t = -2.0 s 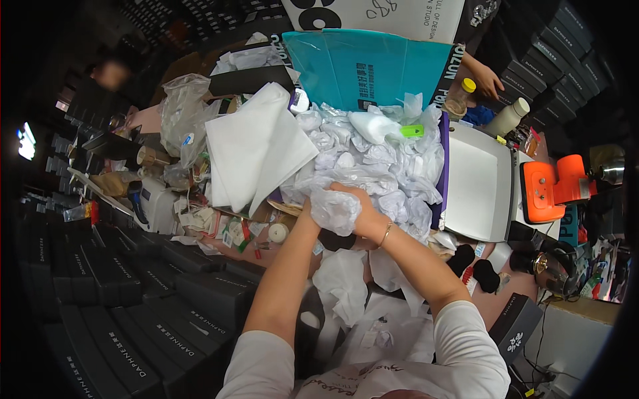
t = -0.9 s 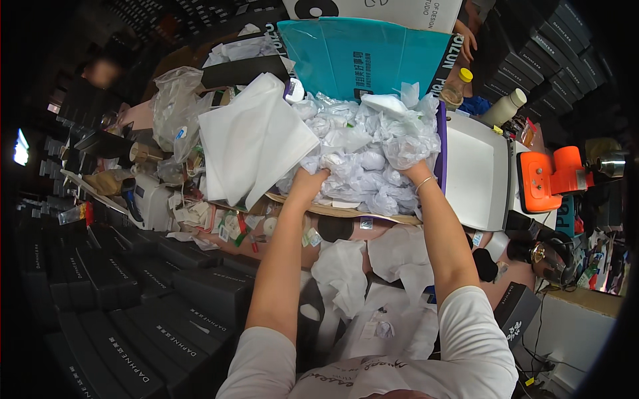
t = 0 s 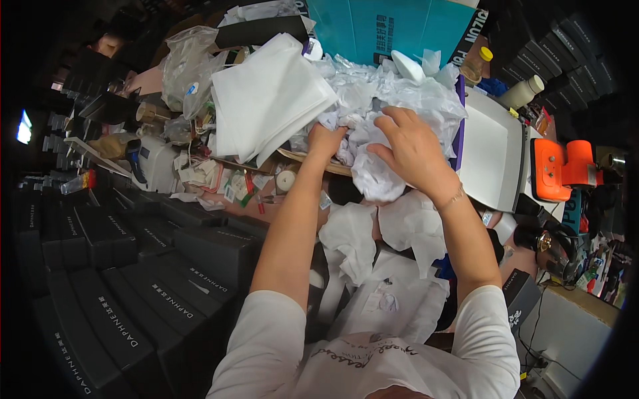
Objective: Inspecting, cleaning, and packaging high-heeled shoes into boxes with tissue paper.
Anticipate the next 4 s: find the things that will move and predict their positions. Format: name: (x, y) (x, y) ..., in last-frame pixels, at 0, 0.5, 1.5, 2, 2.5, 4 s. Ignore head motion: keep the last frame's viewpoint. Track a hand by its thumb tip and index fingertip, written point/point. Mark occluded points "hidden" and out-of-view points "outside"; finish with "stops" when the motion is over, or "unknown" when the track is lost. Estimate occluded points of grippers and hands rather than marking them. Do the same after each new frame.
black pointed high-heeled shoe: hidden hidden (466, 290) (401, 342) (332, 357) (357, 327)
small white shoe-stuffing wad: hidden hidden hidden (405, 346) hidden (359, 328)
left hand: (344, 130)/(332, 121) (366, 154)/(342, 120) (369, 322)/(371, 315) (362, 348)/(387, 335) (320, 355)/(339, 346) (347, 329)/(353, 312)
right hand: (380, 148)/(385, 131) (384, 145)/(381, 142) (454, 299)/(475, 289) (412, 356)/(424, 341) (336, 360)/(338, 362) (357, 333)/(366, 324)

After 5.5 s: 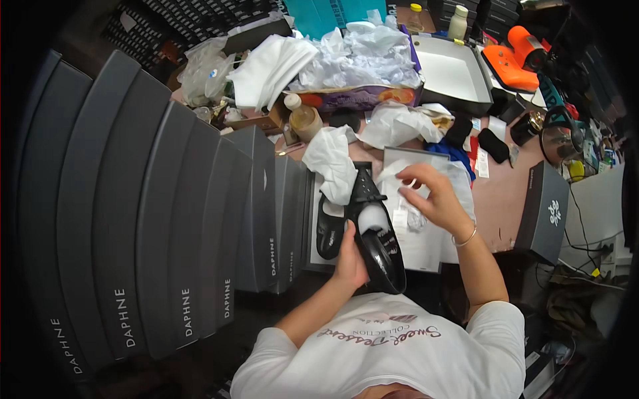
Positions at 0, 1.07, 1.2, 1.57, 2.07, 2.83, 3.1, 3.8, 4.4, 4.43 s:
black pointed high-heeled shoe: (375, 231) (383, 238) (381, 232) (371, 226) (356, 233) (365, 236) (366, 228) (391, 231) (415, 219) (416, 219)
small white shoe-stuffing wad: (372, 217) (392, 74) (366, 68) hidden hidden hidden hidden hidden hidden hidden
small crumpled tissue ball: (415, 219) (415, 219) (415, 219) (415, 219) (415, 219) (403, 50) hidden hidden hidden hidden
left hand: (350, 221)/(379, 219) (365, 230)/(381, 224) (363, 226)/(378, 221) (352, 223)/(368, 219) (329, 227)/(356, 224) (363, 225)/(367, 220) (368, 225)/(369, 215) (391, 227)/(389, 214) (420, 235)/(405, 212) (420, 235)/(405, 211)
right hand: (402, 193)/(401, 169) (389, 86)/(388, 71) (367, 79)/(364, 69) (368, 91)/(368, 88) (407, 137)/(407, 133) (388, 77)/(392, 61) (348, 68)/(349, 58) (417, 86)/(418, 75) (363, 81)/(366, 81) (366, 80)/(369, 81)

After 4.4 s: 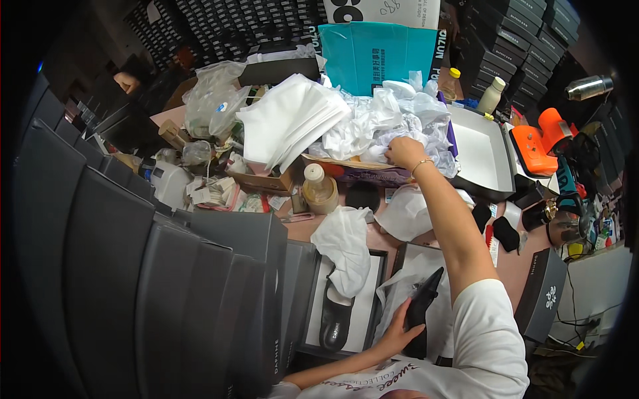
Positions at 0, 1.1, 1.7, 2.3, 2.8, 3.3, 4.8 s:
black pointed high-heeled shoe: (420, 311) (430, 356) stops
black pointed high-heeled shoe: (336, 315) (336, 315) (336, 315) (336, 315) (336, 315) (334, 326) (347, 363)
crumpled white tissue paper: hidden (422, 269) (390, 357) (370, 369) (408, 352) (393, 375) (379, 357)
left hand: (422, 327)/(409, 300) (417, 321)/(400, 291) (376, 345)/(388, 340) (364, 362)/(369, 349) (336, 362)/(339, 350) (333, 346)/(335, 330) (376, 369)/(371, 351)
right hand: (390, 153)/(392, 153) (434, 267)/(420, 264) (403, 358)/(398, 350) (383, 372)/(385, 362) (432, 344)/(431, 339) (395, 357)/(386, 347) (408, 367)/(405, 363)

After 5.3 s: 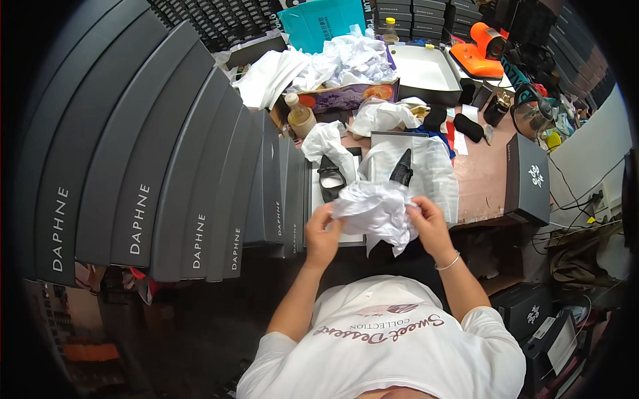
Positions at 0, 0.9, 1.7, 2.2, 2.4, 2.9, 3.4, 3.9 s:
crumpled white tissue paper: (374, 211) (375, 198) (394, 161) (382, 184) (398, 179) (409, 184) (396, 180) (370, 162)
long wrinkled white tissue sheet: hidden hidden hidden hidden hidden (360, 186) (333, 171) (328, 182)
left hand: (346, 217)/(343, 212) (319, 194)/(323, 189) (367, 193)/(384, 192) (364, 206)/(369, 205) (351, 208)/(358, 204) (377, 232)/(364, 208) (354, 173)/(349, 167) (363, 187)/(367, 182)
right hand: (406, 209)/(404, 207) (434, 197)/(433, 203) (402, 241)/(399, 232) (402, 205)/(406, 208) (439, 175)/(433, 179) (416, 194)/(421, 195) (405, 209)/(413, 209) (378, 191)/(379, 183)

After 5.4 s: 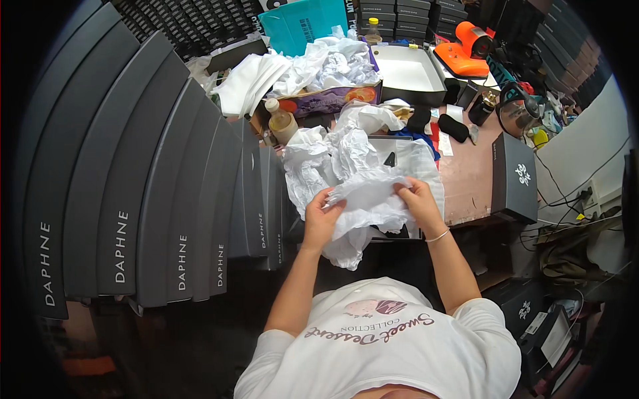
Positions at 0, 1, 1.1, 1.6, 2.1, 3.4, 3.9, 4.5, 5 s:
crumpled white tissue paper: (352, 150) (352, 150) (352, 150) (352, 150) (352, 150) (352, 150) (360, 180) (358, 188) (384, 190)
thin translucent white tissue sheet: (369, 201) (385, 223) (381, 227) (391, 213) (390, 207) (475, 245) hidden hidden hidden
left hand: (343, 201)/(342, 191) (308, 244)/(333, 212) (332, 233)/(349, 204) (368, 225)/(371, 219) (378, 227)/(379, 218) (347, 307)/(347, 310) (326, 206)/(310, 178) (366, 191)/(346, 169) (367, 217)/(352, 184)
right hand: (393, 189)/(388, 185) (437, 174)/(426, 169) (430, 173)/(417, 171) (413, 205)/(406, 194) (397, 195)/(397, 184) (439, 241)/(435, 235) (358, 168)/(366, 136) (366, 170)/(375, 152) (398, 181)/(391, 170)

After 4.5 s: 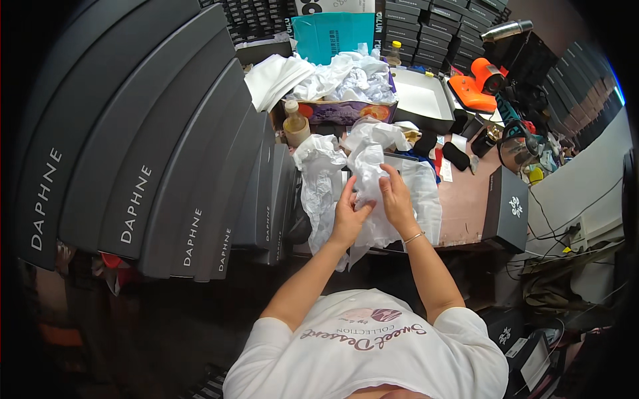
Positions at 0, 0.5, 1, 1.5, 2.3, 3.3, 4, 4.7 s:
black pointed high-heeled shoe: (395, 182) (395, 182) (395, 182) (395, 182) (395, 182) (395, 182) (395, 182) (387, 204)
crumpled white tissue paper: (372, 195) (399, 198) (399, 249) (400, 238) (388, 253) (399, 242) (395, 246) (437, 238)
left hand: (372, 202)/(355, 179) (370, 227)/(361, 193) (383, 214)/(381, 207) (385, 230)/(388, 225) (379, 240)/(389, 230) (371, 227)/(377, 222) (376, 253)/(383, 247) (392, 220)/(368, 191)
right hand: (376, 182)/(386, 166) (406, 195)/(400, 185) (405, 244)/(404, 199) (406, 213)/(406, 206) (401, 258)/(391, 228) (387, 261)/(385, 243) (378, 255)/(383, 236) (414, 249)/(420, 237)

